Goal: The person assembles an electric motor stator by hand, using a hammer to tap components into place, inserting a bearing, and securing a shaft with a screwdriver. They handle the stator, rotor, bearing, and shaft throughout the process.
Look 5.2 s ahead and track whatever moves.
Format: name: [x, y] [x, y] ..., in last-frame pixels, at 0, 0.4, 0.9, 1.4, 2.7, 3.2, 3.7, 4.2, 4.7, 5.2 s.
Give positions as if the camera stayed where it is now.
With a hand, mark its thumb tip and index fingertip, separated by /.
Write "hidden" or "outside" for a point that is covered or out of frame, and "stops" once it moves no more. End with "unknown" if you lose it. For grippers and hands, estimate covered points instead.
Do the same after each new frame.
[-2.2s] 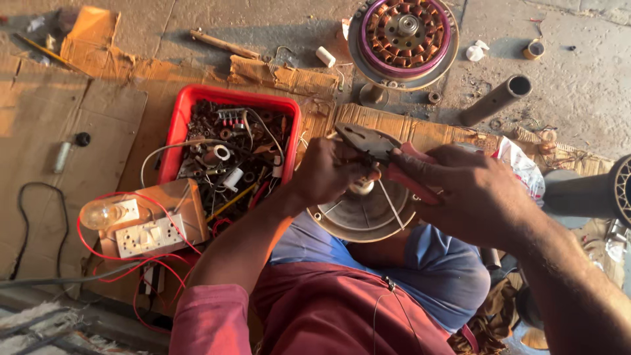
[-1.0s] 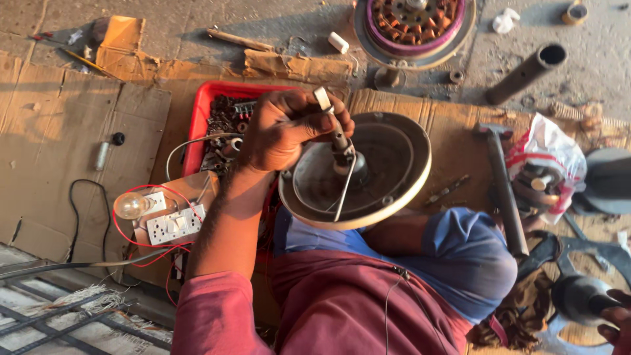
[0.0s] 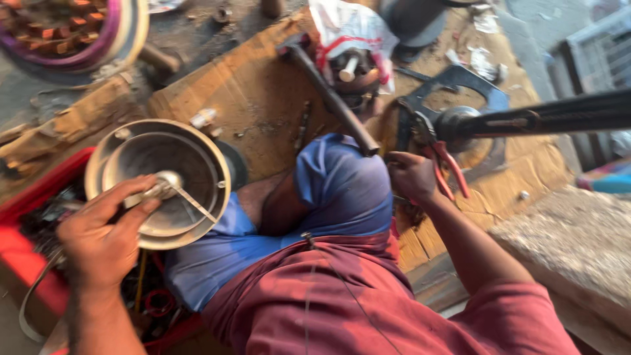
round metal motor cover: [158, 184] [174, 175] [192, 161] [195, 160] [197, 152] [199, 153] [186, 164] [187, 164] [194, 161] [210, 176]
metal shaft tool with thin side rod: [156, 189] [176, 178] [195, 165] [198, 163] [196, 152] [198, 156] [184, 156] [184, 168] [190, 162] [205, 186]
yellow-handled screwdriver: hidden [400, 137] [305, 125] [245, 161] [213, 166] [219, 147] [195, 138] [203, 129] [206, 133] [149, 164]
left hand: [156, 199]/[146, 181] [168, 201]/[137, 187] [226, 184]/[181, 160] [232, 173]/[185, 159] [228, 176]/[192, 158] [208, 183]/[205, 172] [219, 189]/[173, 176] [240, 195]/[181, 181] [227, 194]/[212, 190] [206, 204]/[194, 198]
right hand: [391, 155]/[392, 147] [394, 139]/[400, 132] [343, 134]/[337, 121] [264, 164]/[257, 152] [215, 176]/[203, 157] [230, 150]/[224, 140] [187, 99]/[182, 106] [190, 102]/[194, 105] [198, 104]/[203, 109] [171, 194]/[164, 184]

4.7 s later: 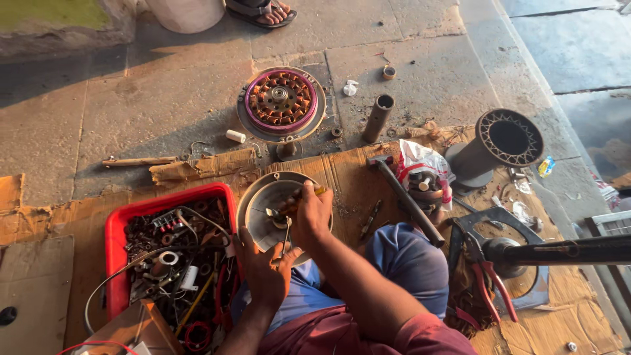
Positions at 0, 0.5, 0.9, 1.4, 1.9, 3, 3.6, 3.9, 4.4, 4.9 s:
round metal motor cover: [282, 217] [291, 231] [293, 224] [292, 223] [293, 216] [288, 225] [284, 222] [284, 218] [284, 225] [289, 221]
metal shaft tool with thin side rod: [279, 217] [284, 238] [293, 225] [286, 217] [283, 210] [290, 228] [281, 216] [276, 213] [285, 229] [290, 226]
yellow-handled screwdriver: [301, 199] [244, 210] [269, 217] [304, 227] [307, 204] hidden [307, 217] [299, 205] [260, 188] [278, 205]
left hand: [296, 252]/[285, 245] [280, 253]/[270, 245] [270, 243]/[257, 226] [275, 251]/[268, 262] [284, 257]/[280, 258] [261, 258]/[238, 229] [262, 258]/[259, 245] [272, 257]/[272, 250] [252, 248]/[246, 233] [260, 256]/[243, 230]
right hand: [306, 177]/[306, 182] [249, 239]/[246, 230] [257, 270]/[244, 258] [321, 246]/[314, 238] [319, 189]/[318, 188] [231, 273]/[245, 273] [319, 225]/[318, 208] [308, 189]/[313, 187] [252, 202]/[256, 193] [257, 279]/[249, 261]

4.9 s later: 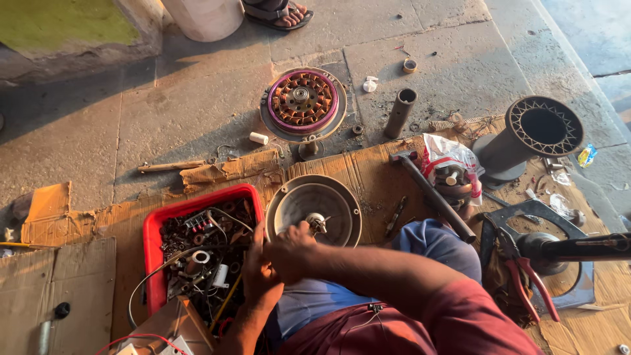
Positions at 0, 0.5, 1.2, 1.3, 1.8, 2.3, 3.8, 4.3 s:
round metal motor cover: [314, 220] [305, 223] [308, 218] [314, 227] [308, 217] [312, 209] [316, 207] [317, 206]
metal shaft tool with thin side rod: [314, 224] [302, 215] [309, 216] [315, 227] [307, 220] [310, 204] [318, 207] [318, 204]
yellow-handled screwdriver: [302, 204] [323, 222] [301, 189] [298, 185] [281, 256] [337, 202] [325, 225] [325, 214]
left hand: [287, 254]/[269, 229] [285, 255]/[282, 247] [284, 251]/[287, 245] [276, 248]/[280, 240] [277, 240]/[277, 236] [293, 247]/[287, 239] [309, 249]/[297, 239] [323, 216]/[317, 198]
right hand: [285, 277]/[276, 259] [340, 237]/[333, 222] [307, 182]/[311, 185] [295, 199]/[299, 196] [295, 281]/[294, 275] [349, 204]/[350, 187] [330, 259]/[329, 258] [346, 241]/[340, 234]

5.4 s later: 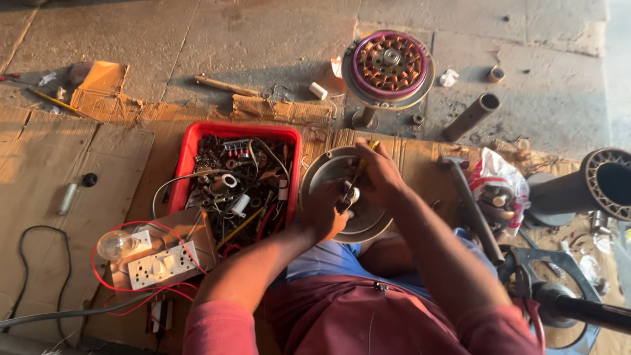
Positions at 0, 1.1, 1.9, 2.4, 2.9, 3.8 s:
round metal motor cover: [347, 194] [350, 194] [358, 208] [381, 212] [433, 305] [399, 267]
metal shaft tool with thin side rod: [349, 194] [348, 191] [368, 210] [381, 219] [446, 302] [414, 261]
yellow-handled screwdriver: [365, 161] [368, 166] [407, 173] [413, 161] [488, 270] hidden
left hand: [354, 214]/[353, 188] [349, 208]/[301, 163] [337, 219]/[327, 158] [357, 237]/[335, 158] [405, 293]/[421, 229] [391, 275]/[385, 203]
right hand: [352, 134]/[352, 136] [385, 146]/[348, 152] [377, 177]/[388, 182] [382, 188]/[391, 164] [457, 286]/[453, 267] [397, 218]/[405, 233]

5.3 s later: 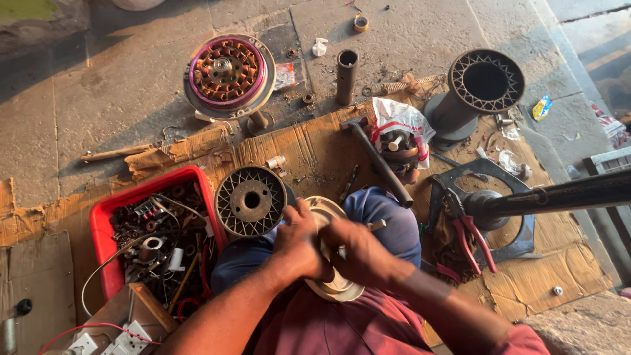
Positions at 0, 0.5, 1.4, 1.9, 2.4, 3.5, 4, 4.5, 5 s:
round metal motor cover: [327, 248] [325, 249] [329, 256] [326, 236] [319, 186] [343, 249] [370, 246] [376, 253] [360, 263]
metal shaft tool with thin side rod: [355, 235] [342, 227] [343, 232] [322, 216] [331, 172] [349, 250] [381, 215] [390, 224] [371, 240]
yellow-handled screwdriver: hidden [351, 238] [360, 236] [354, 202] [376, 155] hidden [402, 236] [407, 236] [395, 237]
left hand: [327, 270]/[291, 201] [332, 267]/[281, 210] [338, 277]/[279, 223] [319, 255]/[274, 222] [333, 210]/[267, 182] [326, 257]/[318, 203] [366, 247]/[333, 224] [383, 259]/[325, 215] [359, 281]/[306, 219]
right hand: [330, 257]/[324, 241] [354, 275]/[370, 268] [368, 228]/[373, 236] [365, 198]/[363, 186] [357, 128]/[349, 133] [352, 252]/[352, 248] [394, 240]/[394, 226] [410, 246]/[405, 229] [398, 213]/[401, 220]

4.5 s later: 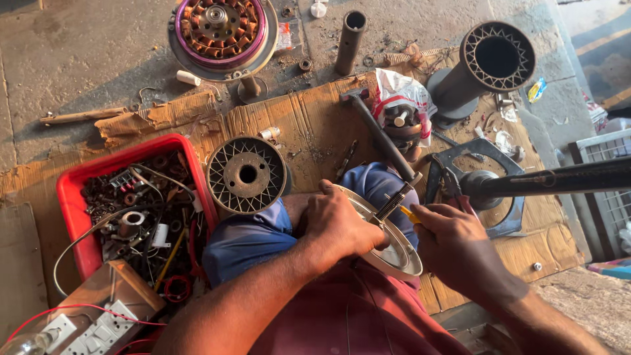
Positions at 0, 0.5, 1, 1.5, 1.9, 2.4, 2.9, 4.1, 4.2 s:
round metal motor cover: [377, 232] [358, 242] [347, 194] [331, 191] [329, 219] [343, 218] [343, 220] [328, 225] [328, 225]
metal shaft tool with thin side rod: [392, 202] [370, 218] [346, 176] [334, 192] [347, 208] [345, 194] [351, 216] [331, 201] [325, 198]
yellow-handled screwdriver: [410, 215] [393, 215] [387, 144] [378, 145] [322, 252] [367, 191] [357, 188] [345, 169] [343, 168]
left hand: [384, 238]/[324, 191] [357, 259]/[302, 195] [340, 224]/[280, 172] [322, 224]/[280, 158] [310, 222]/[293, 169] [326, 233]/[295, 197] [324, 246]/[304, 168] [341, 210]/[326, 178] [334, 208]/[328, 188]
right hand: [413, 226]/[408, 208] [398, 191]/[400, 198] [415, 134]/[403, 134] [359, 136]/[362, 152] [328, 268]/[306, 253] [376, 199]/[372, 189] [328, 169]/[327, 174] [337, 161]/[332, 170] [335, 154]/[331, 167]

